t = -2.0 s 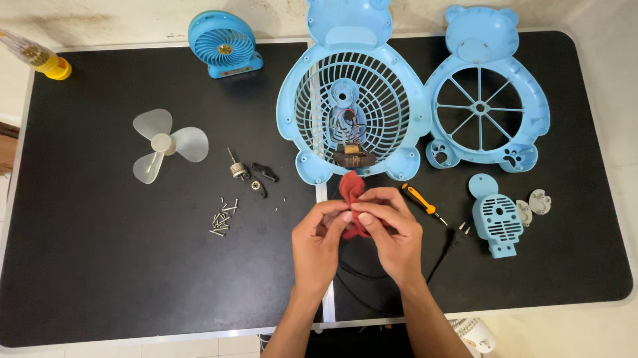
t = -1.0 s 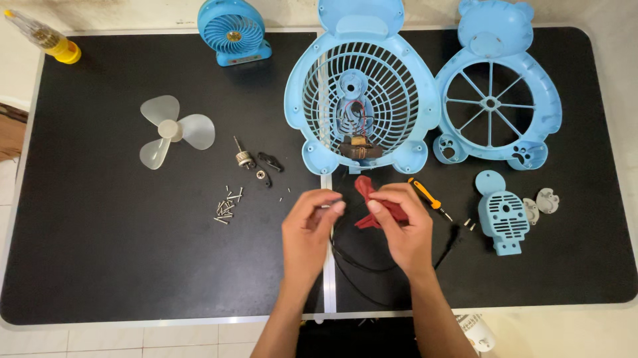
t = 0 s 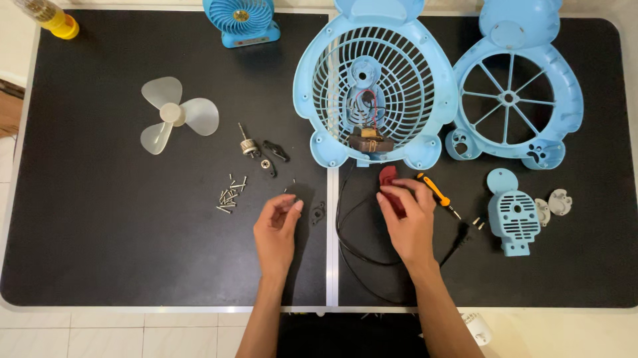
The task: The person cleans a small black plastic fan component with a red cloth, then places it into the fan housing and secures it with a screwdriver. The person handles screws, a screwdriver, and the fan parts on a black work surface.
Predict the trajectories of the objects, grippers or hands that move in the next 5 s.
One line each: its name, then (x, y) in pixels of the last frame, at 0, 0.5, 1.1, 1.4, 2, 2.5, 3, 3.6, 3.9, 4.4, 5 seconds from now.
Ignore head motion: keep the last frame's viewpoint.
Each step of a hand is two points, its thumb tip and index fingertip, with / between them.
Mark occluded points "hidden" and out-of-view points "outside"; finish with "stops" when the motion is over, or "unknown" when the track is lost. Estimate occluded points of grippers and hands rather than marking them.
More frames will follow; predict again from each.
black plastic bearing bracket: (319, 213) (319, 213) (316, 212) (318, 204) (324, 196) (324, 195) (335, 188) (372, 193) (380, 192) (386, 197) (386, 200)
small gray bushing: (295, 200) (301, 206) (301, 205) (302, 204) (304, 206) (307, 199) (322, 195) (355, 198) (368, 201) (376, 203) (366, 203)
left hand: (299, 206)/(294, 199) (305, 211)/(301, 201) (306, 208)/(301, 197) (307, 208)/(301, 197) (308, 210)/(303, 198) (311, 203)/(305, 192) (326, 198)/(325, 186) (357, 205)/(352, 193) (364, 207)/(366, 193) (372, 211)/(374, 199) (365, 213)/(364, 199)
right hand: (379, 197)/(386, 188) (340, 215)/(343, 200) (313, 224)/(316, 201) (315, 216)/(317, 194) (318, 209)/(325, 183) (319, 205)/(325, 181) (333, 198)/(337, 177) (372, 203)/(375, 186) (383, 201)/(386, 183) (394, 206)/(392, 185) (393, 212)/(391, 191)

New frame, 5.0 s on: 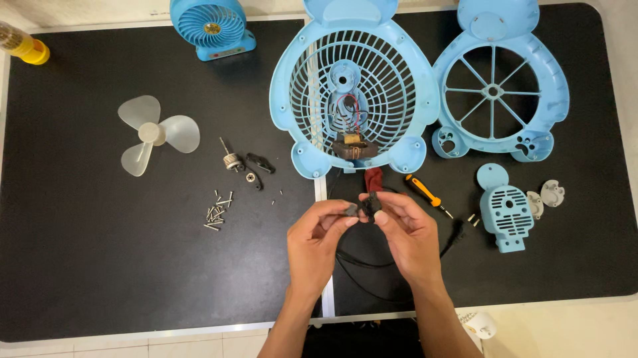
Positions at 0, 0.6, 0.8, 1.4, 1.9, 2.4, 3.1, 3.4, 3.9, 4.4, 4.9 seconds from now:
black plastic bearing bracket: (372, 205) (372, 207) (373, 208) (365, 212) (366, 214) (366, 216) (357, 209) stops
small gray bushing: (351, 210) (337, 207) (345, 210) (355, 215) hidden hidden hidden hidden hidden hidden hidden
left hand: (351, 220)/(349, 206) (340, 214)/(337, 201) (349, 217)/(343, 203) (357, 223)/(351, 211) (355, 224)/(355, 213) (356, 226)/(357, 216) (348, 217)/(350, 205) (352, 221)/(352, 206) (355, 221)/(354, 206) (348, 217)/(348, 201) (349, 218)/(350, 201)
right hand: (379, 217)/(376, 195) (382, 214)/(375, 195) (383, 215)/(376, 196) (374, 223)/(371, 205) (374, 224)/(373, 203) (368, 228)/(368, 207) (360, 225)/(365, 206) (362, 223)/(367, 210) (365, 219)/(371, 215) (357, 224)/(368, 203) (361, 217)/(368, 209)

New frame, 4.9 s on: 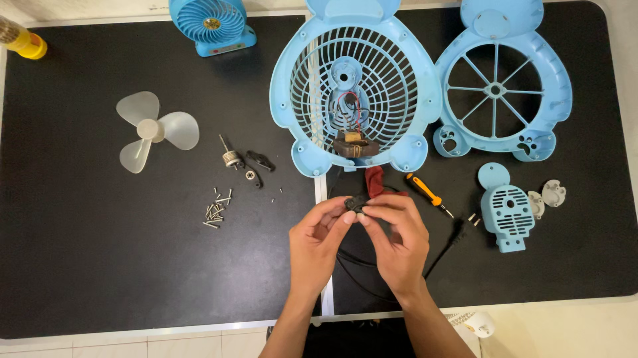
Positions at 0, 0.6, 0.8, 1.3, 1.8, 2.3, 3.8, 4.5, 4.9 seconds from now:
black plastic bearing bracket: (355, 204) (358, 208) (358, 211) (359, 211) (360, 214) (362, 215) (373, 222) (359, 214) (361, 214)
left hand: (349, 217)/(350, 200) (354, 217)/(356, 206) (353, 217)/(356, 206) (354, 218)/(358, 206) (355, 218)/(359, 210) (356, 218)/(361, 209) (377, 241)/(366, 218) (357, 224)/(356, 204) (355, 222)/(359, 202)
right hand: (362, 217)/(368, 208) (363, 220)/(368, 214) (359, 224)/(370, 203) (365, 223)/(363, 210) (368, 223)/(365, 209) (369, 224)/(367, 213) (379, 224)/(373, 216) (368, 236)/(371, 210) (375, 218)/(365, 204)

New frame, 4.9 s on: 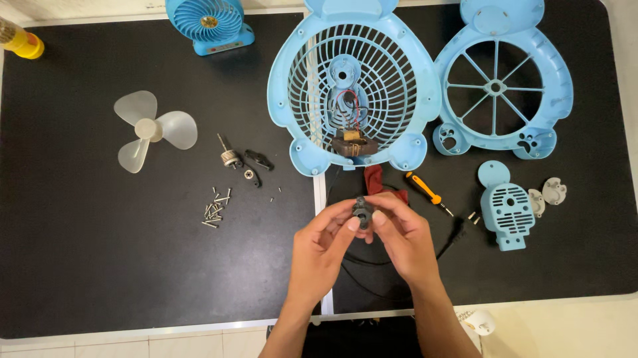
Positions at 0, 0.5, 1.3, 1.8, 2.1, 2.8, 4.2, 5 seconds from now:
black plastic bearing bracket: (362, 214) (364, 215) (365, 211) (359, 204) (357, 205) (359, 206) (384, 234) (384, 234)
small gray bushing: hidden hidden hidden hidden hidden hidden (373, 210) (438, 176)
left hand: (355, 221)/(359, 202) (353, 224)/(362, 204) (356, 222)/(362, 199) (354, 219)/(354, 196) (350, 216)/(352, 197) (349, 217)/(356, 200) (338, 210)/(349, 201) (360, 208)/(362, 202)
right hand: (376, 217)/(365, 203) (374, 215)/(359, 206) (382, 209)/(371, 199) (362, 219)/(356, 196) (361, 222)/(357, 198) (360, 224)/(356, 199) (373, 217)/(375, 205) (446, 183)/(443, 169)

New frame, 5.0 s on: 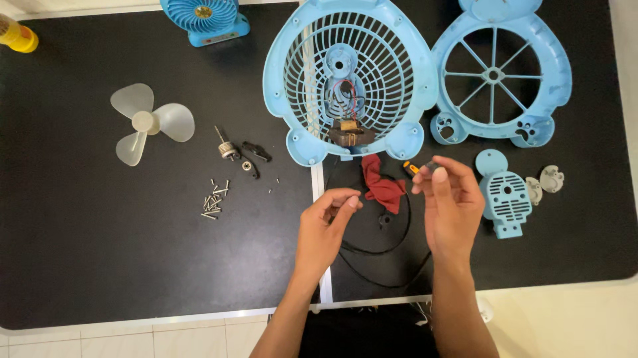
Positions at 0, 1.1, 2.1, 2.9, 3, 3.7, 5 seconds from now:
black plastic bearing bracket: (385, 220) (396, 214) (362, 208) (355, 216) (356, 218) (361, 226) (367, 220)
small gray bushing: (432, 167) (450, 178) (376, 189) (364, 200) (365, 201) hidden hidden
left hand: (355, 200)/(357, 194) (391, 213)/(380, 201) (358, 200)/(356, 174) (357, 207)/(353, 181) (357, 209)/(354, 183) (349, 206)/(352, 198) (353, 204)/(358, 188)
right hand: (440, 173)/(437, 160) (457, 188)/(457, 173) (384, 197)/(382, 181) (367, 205)/(374, 196) (368, 206)/(374, 196) (367, 208)/(373, 200) (372, 206)/(362, 209)

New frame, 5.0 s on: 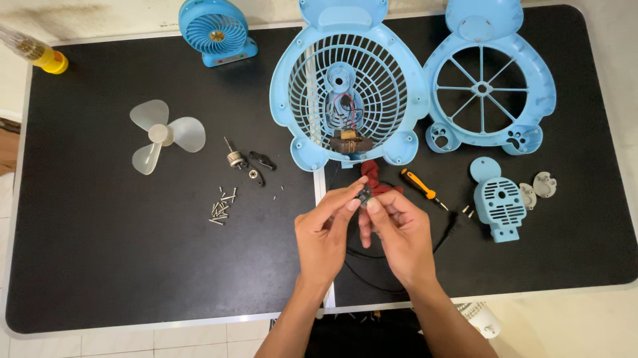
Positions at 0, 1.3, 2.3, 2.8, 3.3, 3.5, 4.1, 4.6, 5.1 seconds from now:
black plastic bearing bracket: (364, 195) (352, 149) (346, 106) (345, 104) (345, 104) (345, 96) (335, 56) stops
left hand: (354, 202)/(358, 187) (345, 142)/(349, 138) (340, 99)/(343, 99) (339, 95)/(341, 96) (340, 93)/(343, 94) (339, 88)/(342, 90) (325, 96)/(333, 74) (318, 99)/(324, 65) (318, 100)/(318, 60)
right hand: (372, 205)/(362, 208) (360, 164)/(361, 143) (349, 115)/(353, 98) (349, 112)/(354, 98) (349, 116)/(353, 98) (351, 106)/(353, 89) (346, 62)/(346, 50) (343, 63)/(344, 54) (344, 65)/(342, 56)

